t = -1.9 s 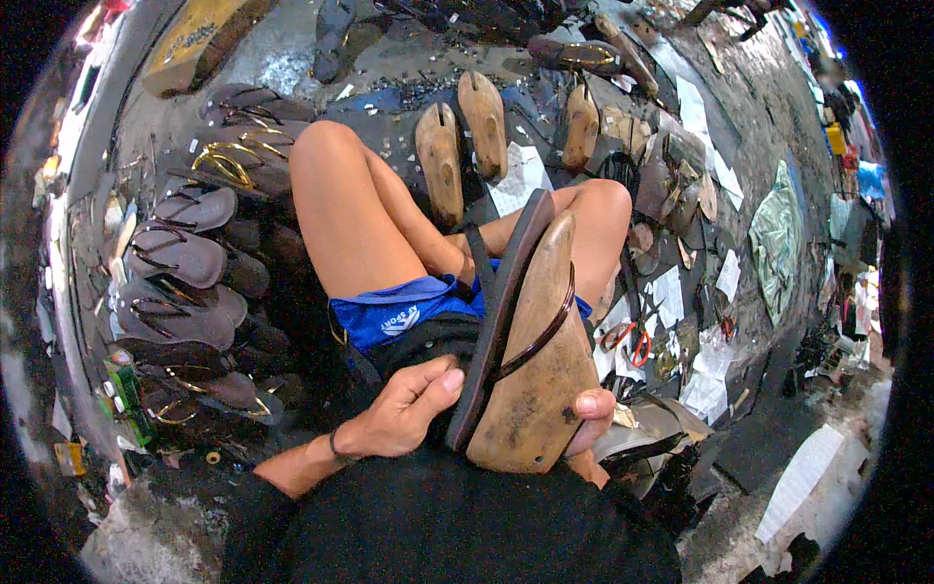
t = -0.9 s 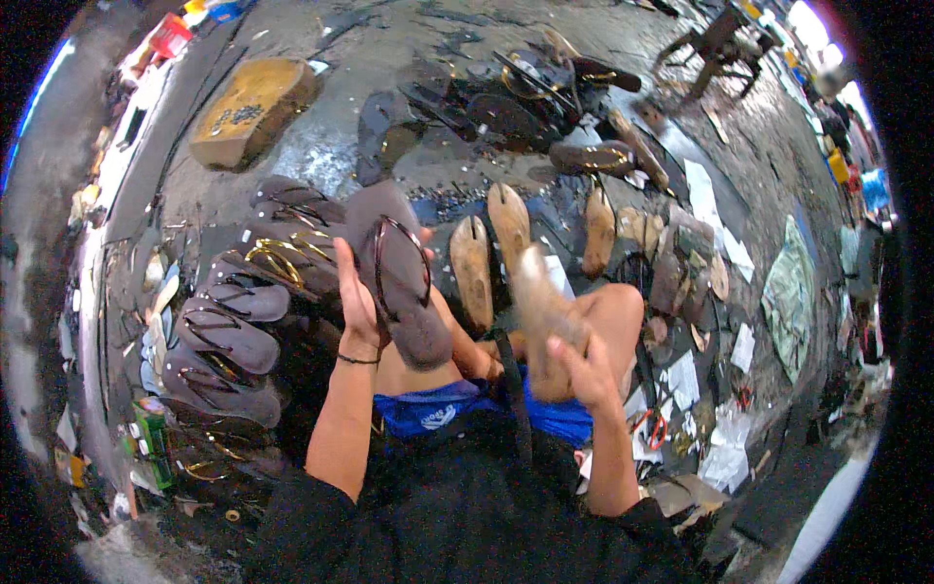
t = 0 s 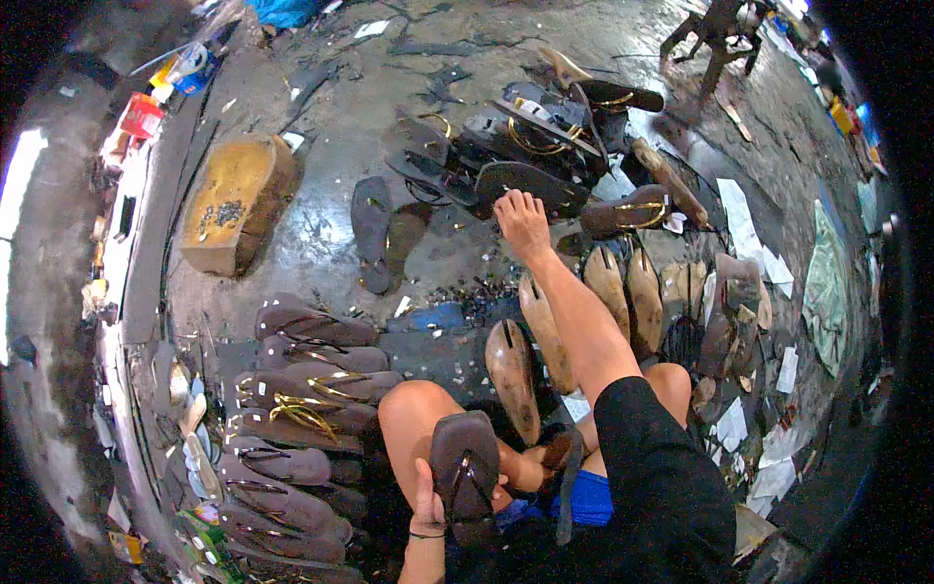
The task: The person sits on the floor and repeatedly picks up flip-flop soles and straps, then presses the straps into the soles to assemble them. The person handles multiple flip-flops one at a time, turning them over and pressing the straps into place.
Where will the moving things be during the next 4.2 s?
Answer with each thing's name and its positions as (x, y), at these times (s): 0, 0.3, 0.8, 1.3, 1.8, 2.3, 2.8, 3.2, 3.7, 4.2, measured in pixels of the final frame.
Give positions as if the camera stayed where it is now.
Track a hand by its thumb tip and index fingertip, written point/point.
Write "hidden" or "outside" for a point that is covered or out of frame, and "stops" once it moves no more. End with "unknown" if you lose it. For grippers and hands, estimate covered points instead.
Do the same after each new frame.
flip-flop with glossy brown straps: (467, 474) (467, 471) (472, 461) (500, 480) (501, 484) (263, 568) (295, 581) stops
flip-flop with gold straps: hidden hidden hidden hidden hidden hidden (459, 374) (503, 481) (529, 573) outside
flip-flop with dark straps: (531, 190) (531, 190) (531, 190) (531, 190) (531, 190) (513, 188) (468, 303) (492, 382) (547, 541) (547, 541)
small white sticker: (508, 191) (516, 205) (526, 364) (508, 463) (502, 457) (221, 548) hidden hidden hidden hidden
left hand: (407, 458)/(478, 442) (407, 454)/(479, 440) (417, 455)/(481, 433) (453, 481)/(506, 459) (453, 489)/(511, 471) (235, 572)/(222, 565) (470, 399)/(443, 366) (501, 469)/(483, 441) outside/(531, 552) outside
right hand: (499, 209)/(504, 205) (522, 202)/(519, 202) (544, 361)/(522, 353) (514, 466)/(523, 455) (512, 454)/(518, 429) (535, 207)/(540, 166) (485, 411)/(482, 398) (519, 444)/(530, 387) outside/(580, 520) outside

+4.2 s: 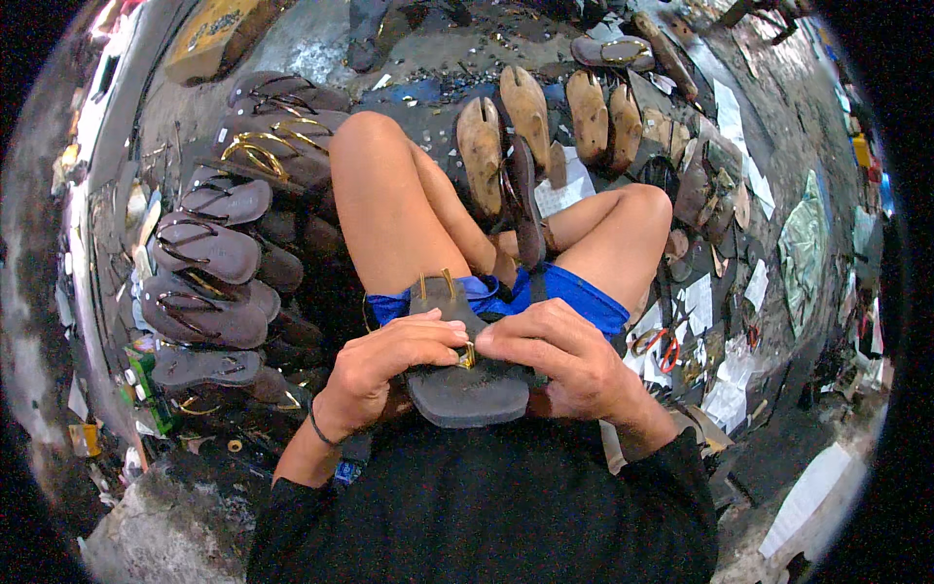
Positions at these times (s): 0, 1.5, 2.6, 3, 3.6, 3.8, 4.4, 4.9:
wooden shoe last: (587, 117) (586, 164) (440, 236) (469, 172) (464, 266) (459, 331) (554, 272) (590, 360)
flip-flop with gold straps: (460, 358) (434, 214) (425, 230) (462, 160) (484, 227) (491, 283) (523, 225) (565, 318)
left hand: (442, 377)/(452, 358) (427, 193)/(440, 188) (384, 231)/(442, 212) (476, 188)/(468, 166) (429, 322)/(450, 226) (392, 457)/(445, 286) (533, 350)/(477, 208) (520, 369)/(495, 379)
right hand: (513, 382)/(482, 341) (630, 209)/(581, 190) (446, 299)/(486, 244) (470, 262)/(527, 199) (501, 301)/(484, 290) (517, 360)/(480, 366) (554, 386)/(497, 270) (653, 388)/(583, 303)

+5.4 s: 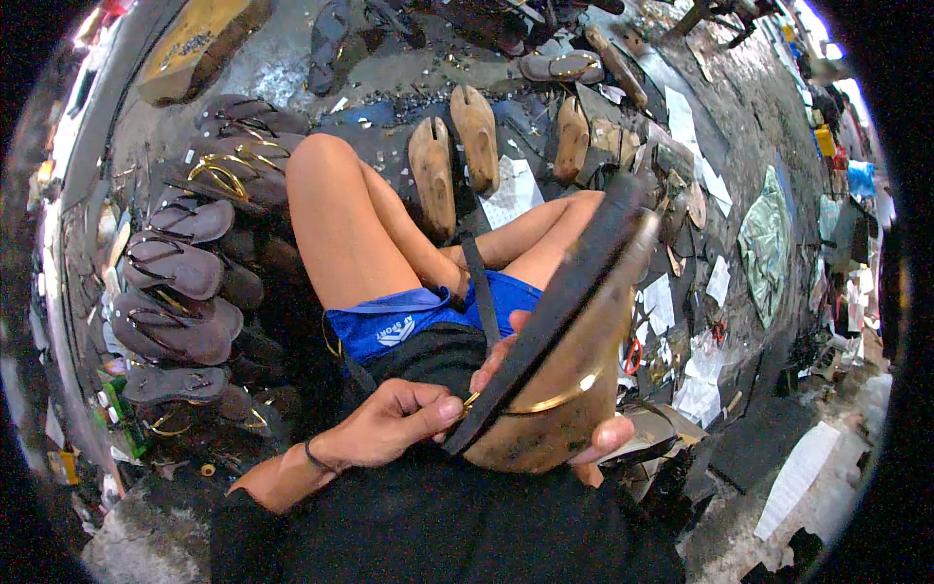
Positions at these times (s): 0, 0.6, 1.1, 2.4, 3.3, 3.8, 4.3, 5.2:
wooden shoe last: (566, 365) (492, 298) (450, 261) (529, 168) stops
flip-flop with gold straps: (547, 314) (467, 252) (471, 261) (410, 231) hidden hidden (155, 354) (155, 354)
flip-flop with gold straps: (560, 67) (560, 67) (560, 67) (560, 67) (477, 79) (477, 328) (449, 332) (375, 192)
wooden shoe last: (474, 137) (474, 137) (474, 137) (474, 137) (474, 137) (474, 137) (474, 137) (459, 293)
left hand: (456, 403)/(444, 435) (419, 317)/(410, 269) (416, 322)/(410, 288) (397, 221)/(429, 167) (225, 209)/(204, 180) (421, 339)/(424, 300) (434, 365)/(450, 337) (352, 197)/(423, 188)
right hand: (613, 432)/(515, 313) (434, 306)/(456, 257) (431, 323)/(447, 285) (467, 171)/(454, 141) (465, 143)/(459, 137) (471, 364)/(451, 305) (487, 384)/(467, 347) (485, 345)/(493, 292)

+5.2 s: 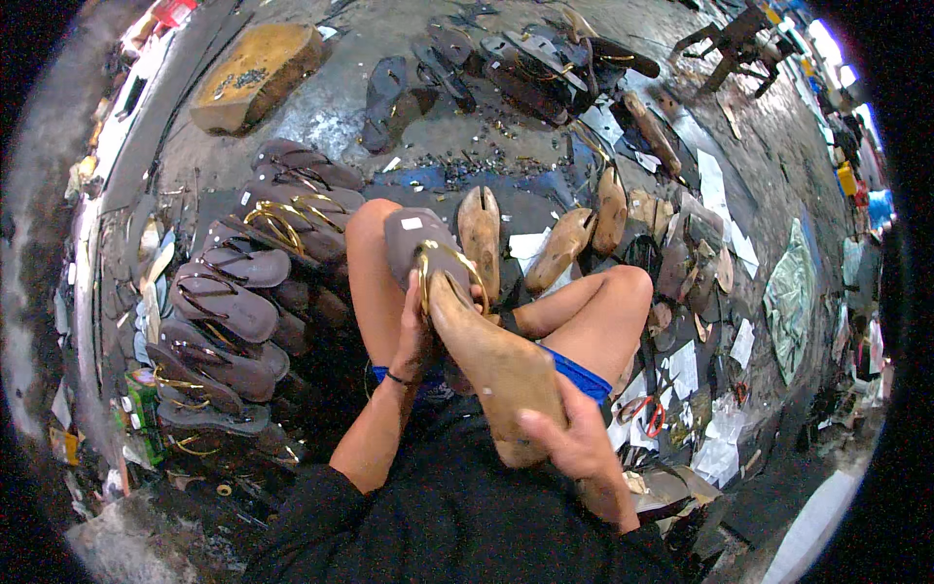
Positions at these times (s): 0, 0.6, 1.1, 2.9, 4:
flip-flop with gold straps: (428, 270) (459, 241) (422, 277) (545, 402) (500, 332)
wooden shoe last: (499, 368) (470, 253) (421, 297) (575, 433) hidden
left hand: (403, 269)/(468, 264) (422, 273)/(448, 262) (406, 291)/(404, 252) (507, 423)/(490, 433) (464, 388)/(454, 343)
right hand: (520, 416)/(529, 367) (467, 344)/(511, 294) (448, 392)/(502, 307) (618, 471)/(568, 386) (466, 383)/(501, 331)

